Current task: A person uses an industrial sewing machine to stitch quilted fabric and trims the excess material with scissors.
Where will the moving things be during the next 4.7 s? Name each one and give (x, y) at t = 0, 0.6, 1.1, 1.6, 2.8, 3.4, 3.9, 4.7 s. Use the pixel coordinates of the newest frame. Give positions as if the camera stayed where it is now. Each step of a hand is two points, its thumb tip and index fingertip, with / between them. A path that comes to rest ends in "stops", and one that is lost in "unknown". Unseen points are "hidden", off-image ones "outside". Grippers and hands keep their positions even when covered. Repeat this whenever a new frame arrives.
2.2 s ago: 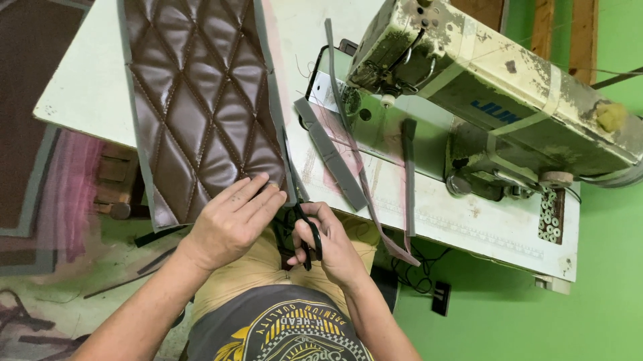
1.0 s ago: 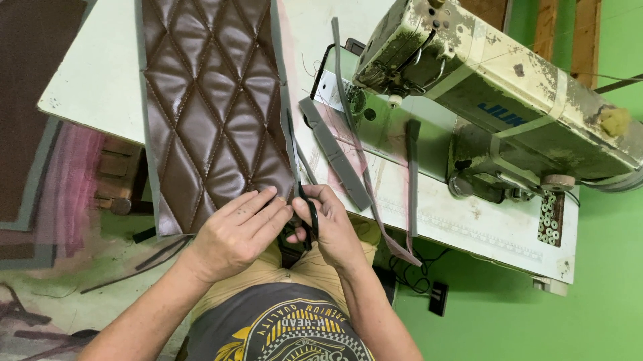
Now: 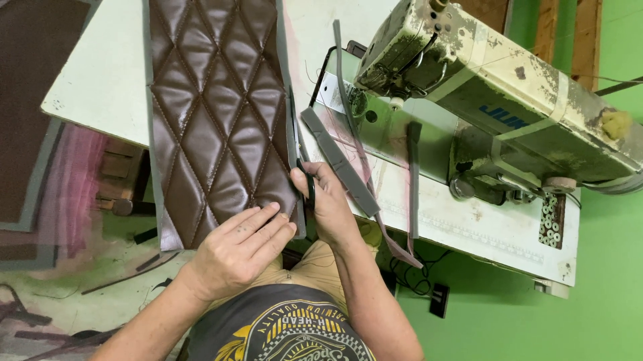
brown quilted leather panel: (220, 108) (223, 117) (225, 124) (221, 132) (220, 144) (214, 142) (221, 151) (232, 167)
black scissors: (303, 168) (302, 154) (302, 141) (299, 132) (303, 109) (304, 125) (308, 96) (313, 95)
left hand: (280, 241)/(293, 228) (280, 253)/(292, 241) (279, 267)/(291, 254) (276, 281)/(290, 265) (274, 298)/(286, 282) (251, 283)/(262, 273) (256, 328)/(276, 302) (276, 312)/(284, 319)
right hand: (295, 171)/(295, 168) (295, 162)/(297, 154) (293, 147)/(295, 143) (288, 137)/(291, 133) (291, 109)/(291, 120) (302, 122)/(299, 134) (301, 91)/(296, 112) (304, 93)/(281, 103)

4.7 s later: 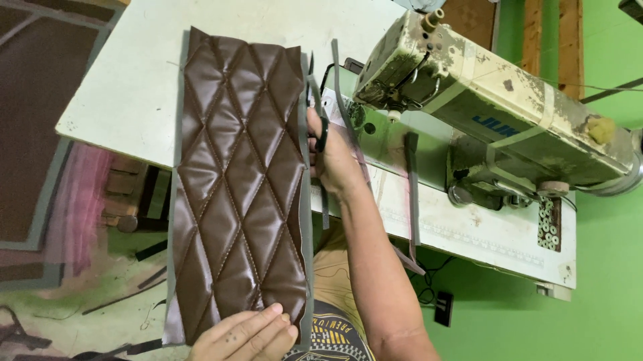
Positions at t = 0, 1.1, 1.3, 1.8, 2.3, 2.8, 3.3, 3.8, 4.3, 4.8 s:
brown quilted leather panel: (241, 180) (237, 184) (237, 188) (238, 195) (222, 158) (212, 94) (217, 90) stops
black scissors: (314, 110) (312, 119) (314, 112) (314, 108) (321, 108) (352, 189) (459, 196) (442, 172) (438, 180) (438, 180)
bunch of gray offcut strips: (362, 160) (362, 160) (362, 160) (362, 160) (362, 160) (362, 160) (398, 170) (382, 174) (366, 200) (378, 213)
left hand: (285, 321)/(293, 327) (281, 326)/(289, 331) (261, 349)/(282, 339) (240, 346)/(260, 327) (260, 314)/(274, 297) (278, 221)/(268, 192) (395, 179)/(361, 121) (349, 164)/(350, 146) (350, 231)/(347, 205) (370, 261)/(382, 221)
right hand: (307, 109)/(284, 118) (300, 123)/(301, 140) (303, 112)/(306, 133) (305, 106)/(304, 122) (308, 111)/(315, 115) (360, 224)/(357, 193) (448, 222)/(465, 208) (435, 191)/(441, 179) (345, 196)/(335, 192) (360, 209)/(351, 204)

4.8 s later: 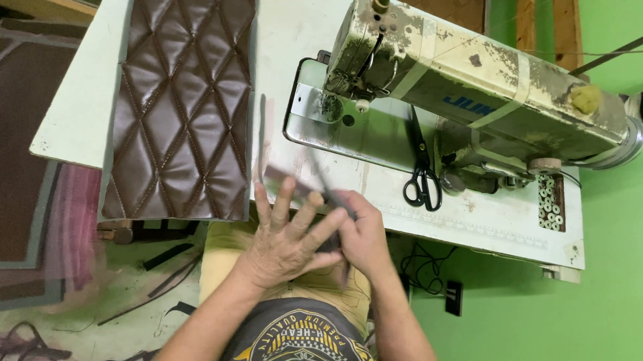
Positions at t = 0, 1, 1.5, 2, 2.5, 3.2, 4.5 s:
brown quilted leather panel: (185, 94) (185, 94) (185, 94) (191, 96) (208, 87) (211, 78) hidden
bunch of gray offcut strips: (327, 206) (259, 272) hidden hidden hidden hidden hidden
smooth brown leather panel with gray foam border: (22, 155) (22, 155) (22, 155) (22, 155) (22, 155) outside hidden
left hand: (345, 255)/(348, 213) (279, 268)/(285, 255) (68, 289)/(5, 240) (134, 170)/(98, 153) (40, 196)/(12, 183) (50, 240)/(17, 233) unknown
right hand: (333, 203)/(325, 199) (276, 254)/(274, 242) (304, 201)/(313, 172) (252, 196)/(255, 176) (205, 221)/(193, 181) (211, 197)/(205, 160) (184, 149)/(184, 133)

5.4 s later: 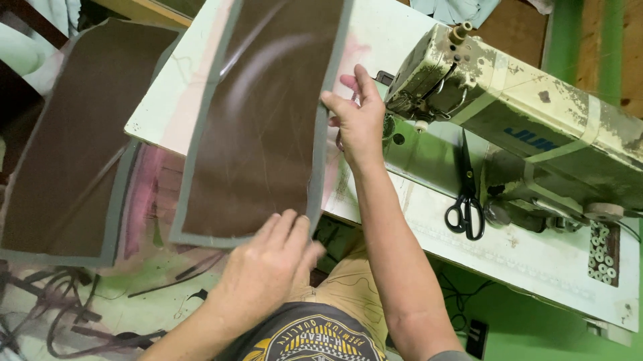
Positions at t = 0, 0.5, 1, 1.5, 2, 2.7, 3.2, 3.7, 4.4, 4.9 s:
smooth brown leather panel with gray foam border: (266, 115) (257, 132) (264, 137) (231, 151) (225, 167) (270, 173) (276, 177) (268, 176) (268, 174) (267, 170)
left hand: (318, 252)/(301, 221) (254, 129)/(235, 91) (272, 119)/(259, 84) (283, 101)/(273, 66) (271, 154)/(284, 121) (337, 170)/(349, 136) (336, 189)/(347, 159) (328, 192)/(341, 160) (329, 189)/(342, 156) (332, 180)/(345, 148)
right hand: (327, 94)/(357, 69) (337, 123)/(355, 92) (274, 143)/(282, 110) (259, 193)/(260, 165) (326, 153)/(319, 131) (368, 177)/(364, 155) (382, 139)/(385, 145) (372, 156)/(375, 159) (380, 161)/(372, 152) (391, 131)/(392, 127)

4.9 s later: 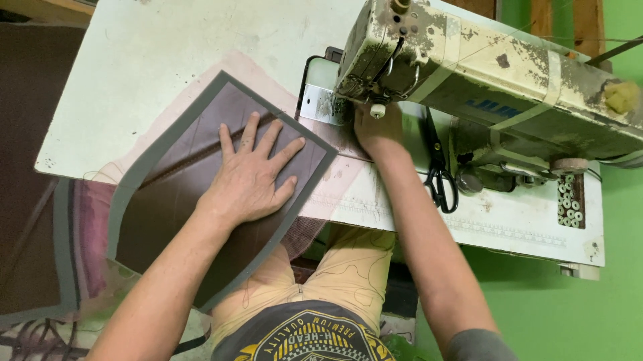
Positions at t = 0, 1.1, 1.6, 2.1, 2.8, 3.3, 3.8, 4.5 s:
smooth brown leather panel with gray foam border: (214, 191) (215, 184) (215, 183) (216, 178) (220, 167) (224, 167) (225, 173) (225, 173)
left hand: (293, 182)/(302, 144) (295, 177)/(304, 139) (296, 178)/(305, 139) (304, 166)/(313, 129) (326, 133)/(333, 98) (329, 136)/(331, 98) (326, 162)/(333, 130) (324, 161)/(329, 131)
right hand: (350, 113)/(351, 108) (330, 116)/(339, 111) (341, 119)/(336, 120) (365, 113)/(373, 116) (359, 141)/(344, 115) (363, 144)/(347, 115) (471, 184)/(489, 174) (404, 168)/(399, 144)

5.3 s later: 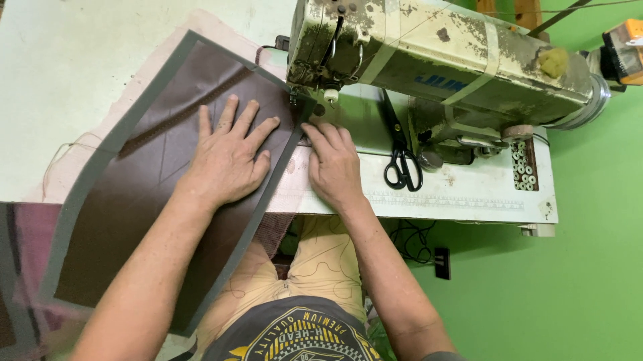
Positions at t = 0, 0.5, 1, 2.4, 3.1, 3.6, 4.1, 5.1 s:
smooth brown leather panel with gray foam border: (179, 180) (176, 182) (171, 179) (167, 168) (183, 173) (200, 170) (261, 182) (268, 183)
left hand: (267, 158)/(276, 122) (267, 156)/(276, 123) (266, 152)/(276, 116) (279, 117)/(279, 80) (279, 121)/(276, 81) (278, 124)/(274, 91) (276, 130)/(271, 115) (281, 132)/(280, 94)
right hand: (316, 146)/(298, 128) (317, 143)/(299, 123) (318, 138)/(298, 119) (595, 82)/(584, 100) (586, 123)/(565, 117) (459, 189)/(449, 193) (340, 229)/(351, 215) (305, 123)/(293, 99)

